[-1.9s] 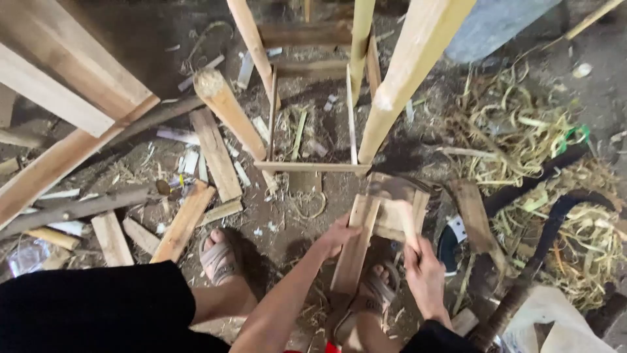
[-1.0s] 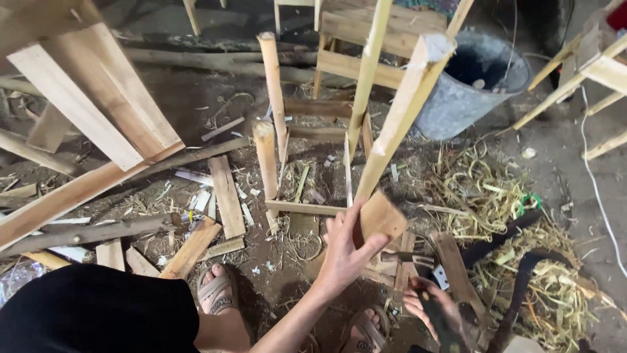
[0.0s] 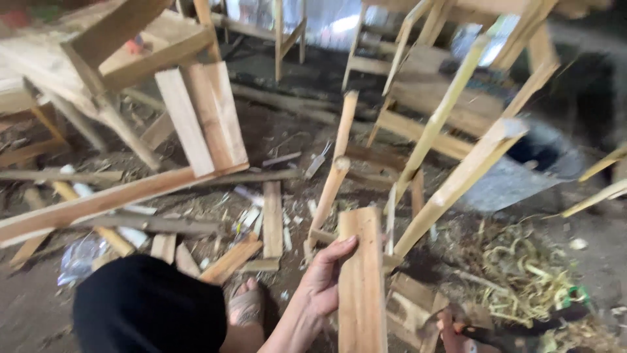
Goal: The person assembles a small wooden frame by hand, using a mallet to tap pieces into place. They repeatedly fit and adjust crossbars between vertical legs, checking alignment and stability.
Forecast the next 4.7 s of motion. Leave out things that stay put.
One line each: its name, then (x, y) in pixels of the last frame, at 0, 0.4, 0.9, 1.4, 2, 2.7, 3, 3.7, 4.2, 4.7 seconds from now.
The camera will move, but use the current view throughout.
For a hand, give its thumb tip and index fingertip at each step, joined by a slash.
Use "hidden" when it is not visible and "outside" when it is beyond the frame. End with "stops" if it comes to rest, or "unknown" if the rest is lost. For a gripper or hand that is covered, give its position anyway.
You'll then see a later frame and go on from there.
claw hammer with black and orange handle: (458, 329) (541, 280) (547, 247) (523, 250) (462, 232) (446, 192) (452, 212) (524, 250) (534, 265) (538, 277)
short brown plank with nail holes: (362, 282) (350, 277) (360, 291) (357, 284) (380, 287) (372, 279) (373, 291) (400, 308) (414, 316) (397, 308)
left hand: (351, 243)/(359, 238) (331, 241)/(358, 243) (361, 262)/(367, 242) (348, 247)/(360, 243) (384, 268)/(387, 251) (363, 241)/(381, 258) (360, 253)/(386, 280) (403, 277)/(415, 297) (418, 283)/(429, 310) (394, 275)/(406, 286)
right hand: (448, 312)/(445, 316) (500, 281)/(489, 293) (515, 228)/(508, 268) (498, 231)/(491, 270) (423, 235)/(427, 256) (418, 190)/(417, 205) (425, 205)/(423, 233) (500, 237)/(490, 265) (505, 248)/(497, 281) (509, 255)/(503, 286)

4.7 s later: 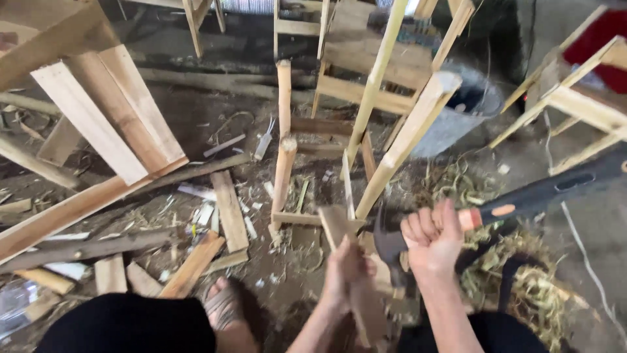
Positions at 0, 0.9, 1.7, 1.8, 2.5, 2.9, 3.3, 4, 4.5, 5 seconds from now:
claw hammer with black and orange handle: (474, 218) (477, 231) (414, 229) (403, 224) (379, 230) (383, 241) stops
short brown plank with nail holes: (355, 275) (305, 282) (305, 282) (305, 282) (305, 282) (305, 282) (299, 283) (296, 273) (325, 223) (324, 204)
left hand: (349, 242)/(361, 248) (343, 230)/(360, 250) (329, 225)/(332, 230) (331, 228)/(334, 233) (322, 236)/(328, 243) (324, 244)/(323, 253) (297, 269)/(291, 269) (294, 291)/(295, 289) (310, 223)/(318, 215) (306, 203)/(316, 198)
right hand: (448, 202)/(446, 232) (457, 217)/(452, 245) (406, 228)/(408, 235) (399, 232)/(411, 231) (376, 233)/(373, 238) (329, 246)/(328, 242) (371, 237)/(368, 237) (379, 244)/(377, 246) (379, 230)/(384, 217) (347, 218)/(365, 202)

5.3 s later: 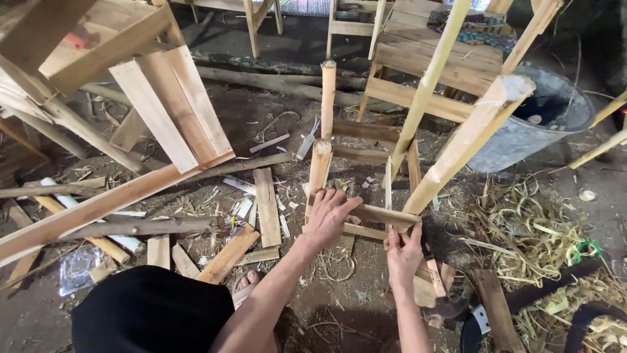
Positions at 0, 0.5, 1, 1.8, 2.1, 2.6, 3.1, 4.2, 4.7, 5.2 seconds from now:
left hand: (346, 208)/(360, 203) (343, 204)/(357, 197) (347, 205)/(358, 200) (349, 206)/(305, 185) (352, 209)/(305, 189) (353, 209)/(303, 186) (354, 209)/(309, 185) (345, 208)/(323, 187) stops
right hand: (390, 231)/(416, 220) (403, 225)/(425, 216) (401, 221)/(412, 215) (404, 222)/(410, 220) (403, 221)/(410, 216) (404, 221)/(416, 214) (404, 218)/(413, 212) (436, 232)/(437, 229) (423, 219)/(427, 214) (418, 220)/(420, 219)

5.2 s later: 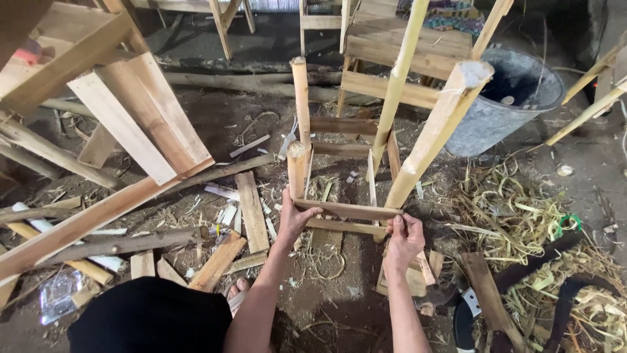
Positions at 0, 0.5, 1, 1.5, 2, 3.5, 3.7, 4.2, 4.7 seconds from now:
short brown plank with nail holes: (349, 211) (346, 211) (347, 210) (349, 213) (376, 198) (339, 207) (337, 207) (331, 214) (336, 200)
wooden chair frame with four pole legs: (346, 169) (346, 169) (346, 169) (347, 169) (367, 163) (313, 190) (310, 191) (310, 190) (319, 185)
left hand: (329, 210)/(303, 189) (327, 211)/(303, 189) (330, 210)/(305, 190) (328, 209)/(305, 193) (353, 190)/(331, 165) (339, 207)/(332, 185) (337, 206)/(333, 186) (347, 197)/(333, 179) (340, 161)/(330, 150)
right hand: (398, 215)/(401, 213) (399, 218)/(416, 208) (434, 220)/(426, 209) (414, 196)/(404, 205) (407, 206)/(402, 205) (339, 206)/(354, 189) (351, 202)/(344, 190) (347, 246)/(339, 252) (341, 232)/(340, 236)

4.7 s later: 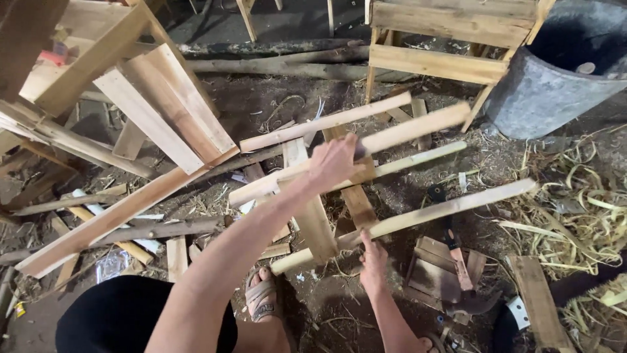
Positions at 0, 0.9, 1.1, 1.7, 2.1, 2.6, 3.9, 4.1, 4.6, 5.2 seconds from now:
short brown plank with nail holes: (359, 201) (353, 194) (353, 197) (349, 195) (350, 191) (356, 185) (364, 186) (367, 174) (460, 115) (489, 197)
wooden chair frame with four pole legs: (338, 186) (358, 226) (356, 231) stops
left hand: (361, 161)/(350, 148) (323, 177)/(314, 180) (322, 183)/(315, 188) (327, 181)/(322, 188) (322, 181)/(319, 190) (321, 178)/(320, 191) (250, 195)/(251, 199) (267, 224)/(267, 229) (279, 241)/(283, 240) (267, 229)/(289, 231)
right hand: (365, 235)/(364, 237) (413, 223)/(430, 231) (406, 219)/(425, 229) (357, 220)/(373, 180) (372, 209)/(377, 178) (376, 204)/(383, 172) (399, 217)/(407, 186) (389, 211)/(406, 182) (458, 169)/(470, 165) (452, 228)/(465, 244)

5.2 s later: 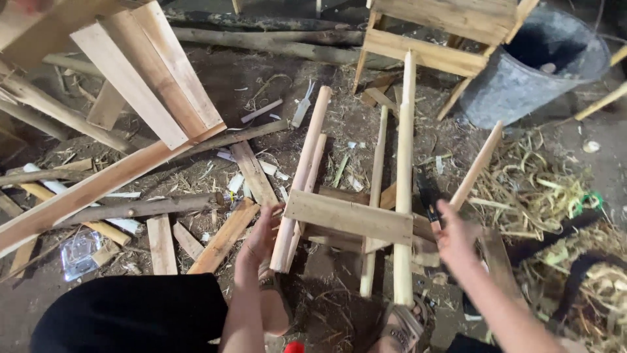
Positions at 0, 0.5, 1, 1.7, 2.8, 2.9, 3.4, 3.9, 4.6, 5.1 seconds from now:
short brown plank with nail holes: (473, 172) (459, 203) (451, 195) (449, 170) (439, 174) stops
orange-toned wooden plank: (223, 238) (223, 238) (223, 238) (223, 238) (223, 238) (190, 254) (232, 197) (210, 240) (210, 240) (233, 260)
left hand: (264, 201)/(283, 205) (305, 236)/(300, 212) (311, 240)/(302, 215) (297, 213)/(295, 197) (248, 206)/(240, 209) (247, 209)/(241, 217) (245, 159)/(243, 156) (231, 199)/(232, 197) (187, 243)/(186, 256) (201, 251)/(191, 261)
right hand: (440, 199)/(449, 215) (417, 227)/(422, 240) (405, 228)/(426, 235) (410, 208)/(424, 216) (411, 217)/(419, 224) (410, 217)/(414, 223) (409, 212)/(417, 222) (409, 213)/(427, 223) (402, 212)/(413, 226) (408, 212)/(407, 222)

